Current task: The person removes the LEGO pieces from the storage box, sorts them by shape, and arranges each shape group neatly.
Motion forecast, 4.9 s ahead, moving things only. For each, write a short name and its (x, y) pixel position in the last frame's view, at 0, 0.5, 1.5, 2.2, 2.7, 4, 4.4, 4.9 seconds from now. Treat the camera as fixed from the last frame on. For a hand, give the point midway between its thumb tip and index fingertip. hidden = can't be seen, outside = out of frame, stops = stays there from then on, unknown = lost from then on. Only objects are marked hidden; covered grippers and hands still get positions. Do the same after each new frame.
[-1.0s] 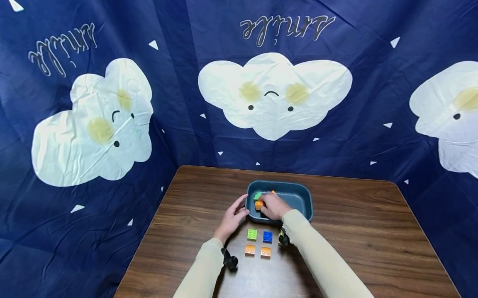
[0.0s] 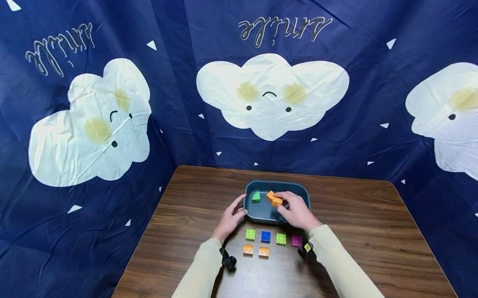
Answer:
orange LEGO brick: (277, 202) (279, 212) (287, 242) (283, 253) stops
right hand: (270, 201) (271, 213) (280, 244) (276, 255) stops

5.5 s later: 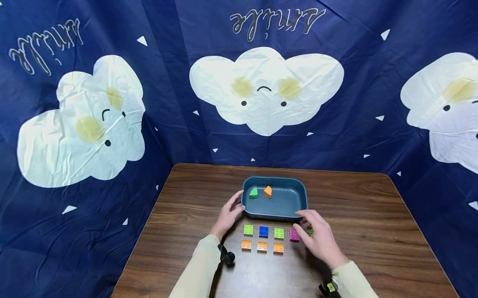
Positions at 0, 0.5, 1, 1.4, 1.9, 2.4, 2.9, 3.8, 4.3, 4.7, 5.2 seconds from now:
orange LEGO brick: (267, 191) (267, 191) (267, 191) (267, 192) (270, 195) (272, 197) (274, 196) (283, 199) (291, 207) (298, 223) (298, 245)
right hand: (289, 222) (274, 196) (263, 194) (259, 195) (261, 199) (264, 202) (265, 198) (273, 201) (281, 211) (289, 225) (291, 248)

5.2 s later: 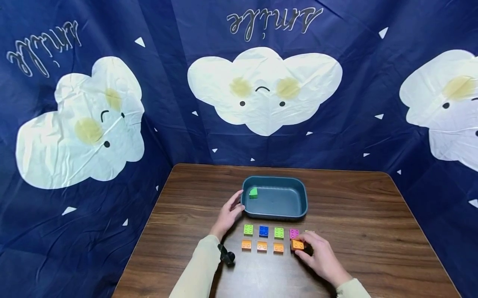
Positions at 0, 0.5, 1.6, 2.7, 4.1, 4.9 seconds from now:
right hand: (290, 247) (289, 254) (289, 252) (297, 230) (247, 194) (248, 199)

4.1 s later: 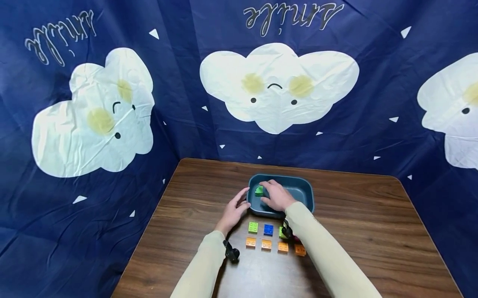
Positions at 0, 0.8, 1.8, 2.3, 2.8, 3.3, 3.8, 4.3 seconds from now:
green LEGO brick: (259, 190) (263, 195) (268, 197) (273, 196) (285, 203) (305, 217) (320, 236) (319, 251)
right hand: (253, 192) (255, 197) (260, 200) (264, 199) (274, 204) (296, 218) (313, 239) (313, 252)

